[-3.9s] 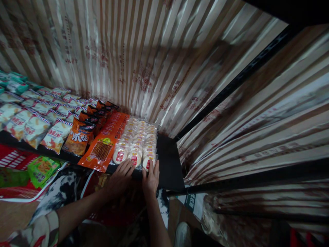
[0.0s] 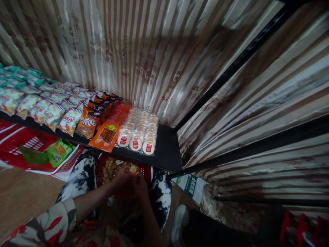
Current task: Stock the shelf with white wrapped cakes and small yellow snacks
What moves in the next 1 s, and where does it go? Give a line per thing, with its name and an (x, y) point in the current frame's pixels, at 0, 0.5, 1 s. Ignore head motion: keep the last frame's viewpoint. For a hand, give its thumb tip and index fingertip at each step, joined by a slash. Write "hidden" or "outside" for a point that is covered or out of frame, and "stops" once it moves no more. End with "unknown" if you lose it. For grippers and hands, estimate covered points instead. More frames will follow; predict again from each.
small yellow snack packet: (134, 169) (152, 161) (166, 149)
left hand: (131, 173)/(131, 172) (148, 164)/(150, 161) (160, 151)/(163, 147)
right hand: (132, 177)/(134, 174) (150, 168)/(149, 167) (165, 154)/(164, 152)

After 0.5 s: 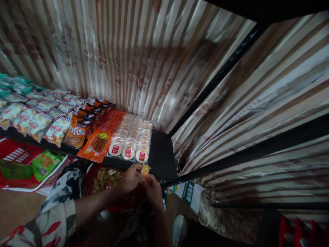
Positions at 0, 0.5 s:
small yellow snack packet: (145, 171) (159, 156)
left hand: (141, 174)/(143, 170) (153, 159)/(157, 155)
right hand: (143, 178)/(142, 177) (158, 162)/(158, 159)

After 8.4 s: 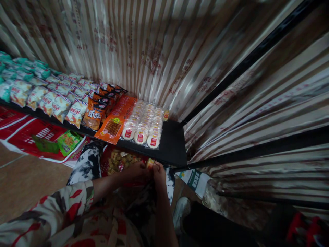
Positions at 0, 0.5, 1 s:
small yellow snack packet: (150, 165) (158, 159) (166, 154)
left hand: (149, 172)/(146, 174) (157, 165)/(155, 163) unknown
right hand: (154, 165)/(153, 162) (161, 160)/(162, 156) (167, 157)/(168, 153)

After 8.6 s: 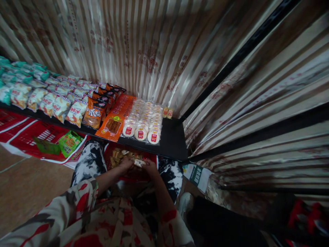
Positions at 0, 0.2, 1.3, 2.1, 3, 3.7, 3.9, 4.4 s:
small yellow snack packet: (139, 163) (141, 163) (157, 157) (163, 154) (168, 151) (171, 148) (174, 145) (176, 142)
left hand: (134, 162)/(135, 163) (135, 161)/(136, 161) (151, 160)/(152, 158) (159, 158)/(159, 155) (164, 152)/(163, 153) (168, 144)/(165, 147) (171, 141)/(168, 144) (175, 138)/(173, 139)
right hand: (141, 165)/(141, 161) (145, 165)/(145, 160) (163, 153)/(162, 150) (172, 149)/(167, 148) (174, 149)/(172, 147) (177, 150)/(177, 148) (179, 150)/(180, 146) (177, 147)/(178, 146)

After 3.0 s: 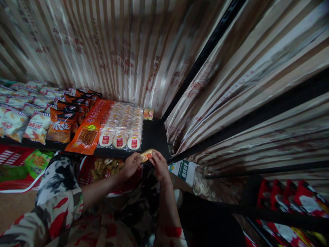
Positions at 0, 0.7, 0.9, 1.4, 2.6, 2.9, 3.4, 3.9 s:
small yellow snack packet: (147, 156) (150, 152) (153, 149) (155, 144) (157, 136) (157, 131) (160, 122) (160, 117)
left hand: (143, 157)/(143, 159) (147, 148)/(144, 152) (149, 145)/(148, 148) (154, 141)/(152, 142) (154, 133)/(154, 133) (153, 130)/(155, 130) (156, 127)/(159, 127) (156, 123)/(159, 123)
right hand: (153, 152)/(152, 151) (156, 153)/(157, 150) (158, 153)/(160, 148) (156, 150)/(158, 148) (155, 140)/(158, 137) (155, 135)/(159, 133) (158, 127)/(161, 125) unknown

